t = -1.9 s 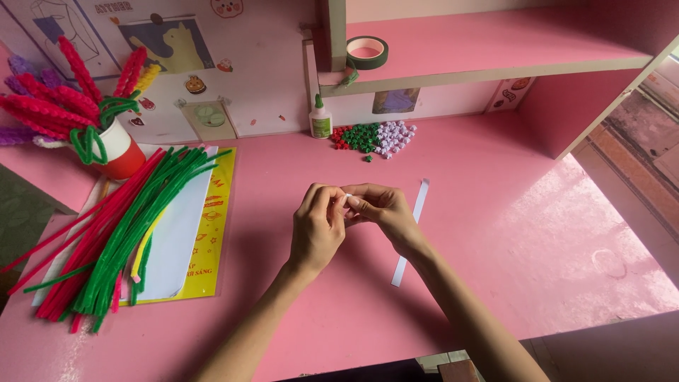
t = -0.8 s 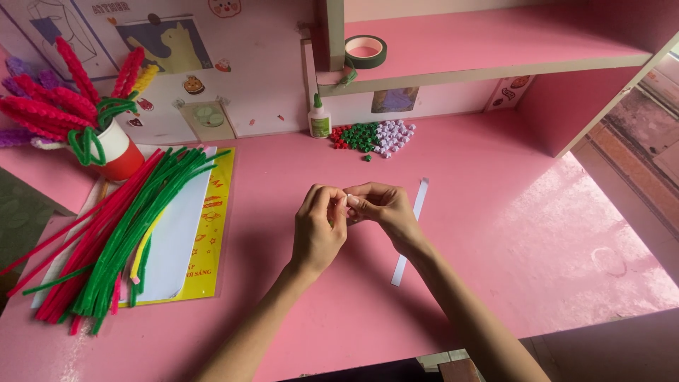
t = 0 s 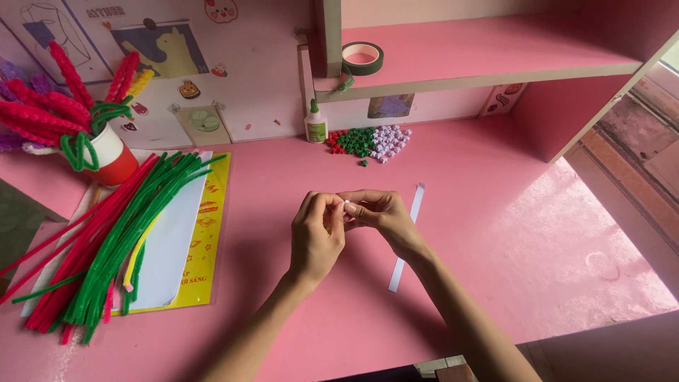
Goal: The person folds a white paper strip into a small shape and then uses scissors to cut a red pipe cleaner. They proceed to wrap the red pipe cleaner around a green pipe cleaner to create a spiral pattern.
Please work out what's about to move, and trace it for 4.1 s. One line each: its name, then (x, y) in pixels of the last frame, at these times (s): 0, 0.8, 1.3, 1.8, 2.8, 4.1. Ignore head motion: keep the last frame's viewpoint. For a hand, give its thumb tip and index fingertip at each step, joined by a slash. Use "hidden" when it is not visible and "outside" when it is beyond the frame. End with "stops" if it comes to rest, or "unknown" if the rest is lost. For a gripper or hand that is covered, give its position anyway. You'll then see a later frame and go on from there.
small folded paper star: (346, 203) (402, 123) hidden hidden hidden hidden
white paper strip: (410, 229) (410, 229) (410, 229) (406, 253) (384, 230) (369, 217)
left hand: (338, 203)/(339, 210) (354, 232)/(354, 238) (356, 213)/(354, 225) (355, 216)/(358, 219) (358, 201)/(362, 188) (359, 202)/(356, 198)
right hand: (339, 204)/(333, 195) (399, 123)/(404, 120) (412, 131)/(419, 131) (412, 189)/(420, 197) (377, 193)/(374, 191) (368, 194)/(356, 209)

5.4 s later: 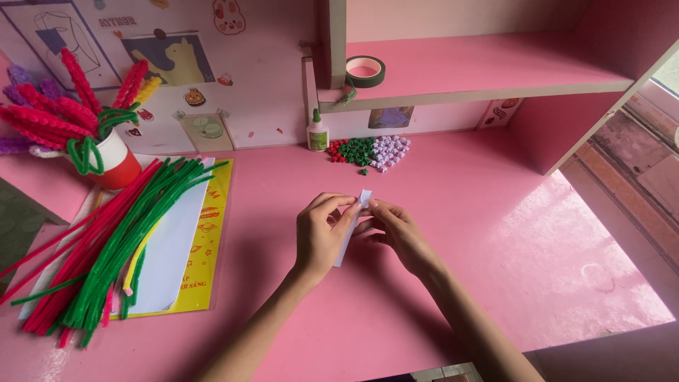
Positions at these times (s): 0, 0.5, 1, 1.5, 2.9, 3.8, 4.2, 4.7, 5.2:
white paper strip: (353, 225) (352, 229) (347, 224) (359, 208) (366, 208) (357, 213) (344, 222) (364, 208) (360, 207)
left hand: (356, 206)/(355, 203) (360, 206)/(357, 202) (357, 206)/(354, 202) (358, 210)/(359, 216) (358, 208)/(361, 209) (352, 202)/(362, 214) (354, 203)/(363, 213) (359, 204)/(360, 212) (341, 188)/(362, 200)
right hand: (368, 199)/(353, 214) (368, 199)/(358, 217) (363, 206)/(366, 205) (363, 214)/(364, 214) (375, 209)/(378, 214) (362, 217)/(365, 217) (362, 219)/(363, 217) (370, 211)/(372, 215) (377, 207)/(377, 211)

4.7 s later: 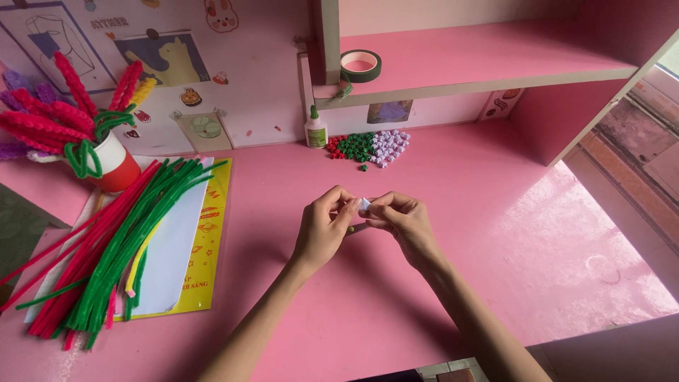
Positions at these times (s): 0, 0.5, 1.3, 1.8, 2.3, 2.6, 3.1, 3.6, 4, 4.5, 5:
white paper strip: (363, 205) (359, 203) (94, 192) hidden hidden hidden hidden hidden hidden hidden hidden
red pipe cleaner: hidden hidden hidden hidden hidden hidden (87, 218) (102, 182) (127, 202) (124, 184) (108, 204)
red pipe cleaner: hidden hidden hidden hidden hidden hidden (87, 218) (102, 185) (127, 204) (124, 186) (108, 206)
left hand: (357, 201)/(359, 209) (338, 185)/(360, 197) (128, 115)/(108, 83) unknown
right hand: (369, 207)/(371, 211) (375, 203)/(376, 208) (369, 208)/(363, 214) (363, 213)/(357, 216) (349, 215)/(340, 215) (320, 220)/(314, 220) (298, 232)/(292, 235) (295, 235)/(289, 238) (309, 234)/(305, 236) (312, 230)/(308, 234) (317, 227)/(310, 233)

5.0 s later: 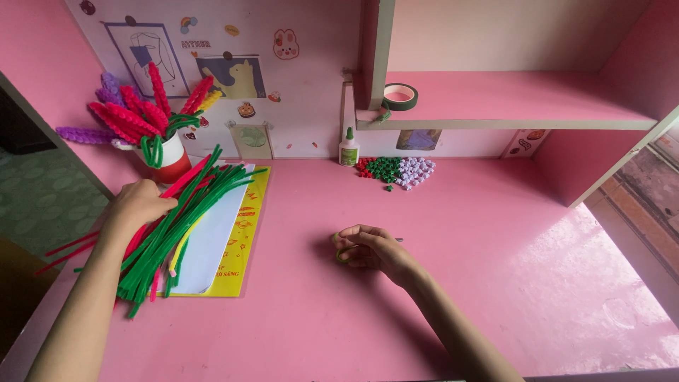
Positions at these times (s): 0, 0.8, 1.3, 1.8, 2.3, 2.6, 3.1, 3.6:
red pipe cleaner: (168, 193) (165, 192) (131, 224) (133, 220) (130, 222) (182, 206) (334, 227) (334, 233)
red pipe cleaner: (168, 194) (165, 193) (131, 225) (133, 221) (130, 223) (182, 207) (335, 229) (335, 234)
green pipe cleaner: hidden (170, 211) (169, 192) (158, 189) (150, 189) (213, 182) (365, 222) (471, 235)
left hand: (172, 201)/(159, 214) (181, 200)/(153, 204) (172, 197)/(160, 210) (171, 193)/(150, 200) (168, 189)/(169, 194) (219, 167)/(236, 164) (371, 213)/(373, 220) (370, 217)/(372, 225)
right hand: (347, 233)/(341, 239) (348, 234)/(341, 239) (351, 235)/(341, 239) (349, 235)/(341, 239) (350, 235)/(341, 239) (352, 234)/(344, 237) (405, 211)/(395, 212) (492, 192)/(482, 208)

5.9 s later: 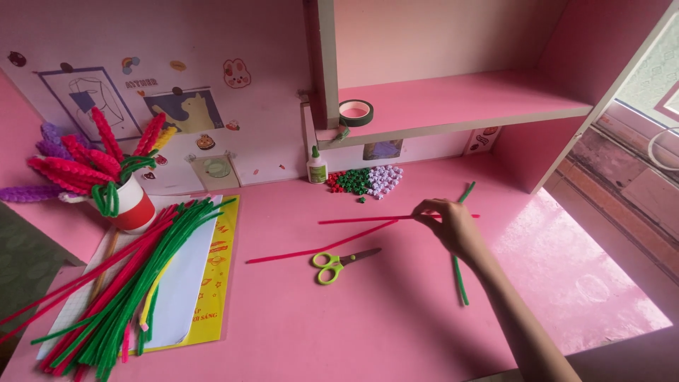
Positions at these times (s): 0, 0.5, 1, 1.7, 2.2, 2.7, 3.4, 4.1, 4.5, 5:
red pipe cleaner: (399, 218) (425, 232) (420, 233) (394, 261) (490, 260) (446, 276) (485, 254) (466, 250) (460, 255) (446, 276)
thin dark floral wire: hidden hidden hidden (241, 315) (361, 225) (385, 225) (380, 236) (381, 235) (385, 235) (386, 227)
right hand: (415, 219)/(412, 217) (380, 236)/(378, 229) (371, 225)/(371, 219) (346, 240)/(353, 256) (440, 204)/(448, 191) (385, 232)/(387, 260) (402, 235)/(412, 249) (402, 234)/(404, 240) (402, 228)/(405, 242) (399, 241)/(393, 254)

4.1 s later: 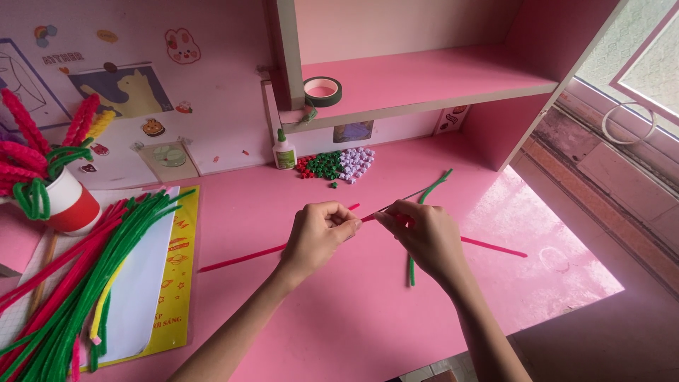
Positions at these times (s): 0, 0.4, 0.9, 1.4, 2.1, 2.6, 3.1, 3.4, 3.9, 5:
red pipe cleaner: (446, 233) (441, 239) (427, 261) (429, 239) (423, 251) (384, 239) (460, 211) (443, 255) (390, 237) (377, 235)
thin dark floral wire: (359, 222) (363, 222) (364, 214) (365, 213) (369, 215) (416, 248) (387, 246) (394, 224) (415, 247) (390, 218)
left hand: (355, 226)/(358, 224) (357, 227)/(361, 227) (357, 221)/(359, 223) (356, 220)/(360, 223) (362, 217)/(362, 224) (385, 256)/(380, 260) (381, 251)/(377, 254) (373, 236)/(370, 241) (383, 252)/(381, 260) (362, 230)/(359, 234)
right hand: (381, 220)/(383, 225) (381, 214)/(384, 228) (379, 227)/(373, 241) (387, 213)/(381, 230) (383, 228)/(379, 242) (377, 236)/(381, 230) (399, 244)/(406, 245) (405, 259)/(403, 259) (389, 233)/(392, 228) (383, 246)/(379, 243)

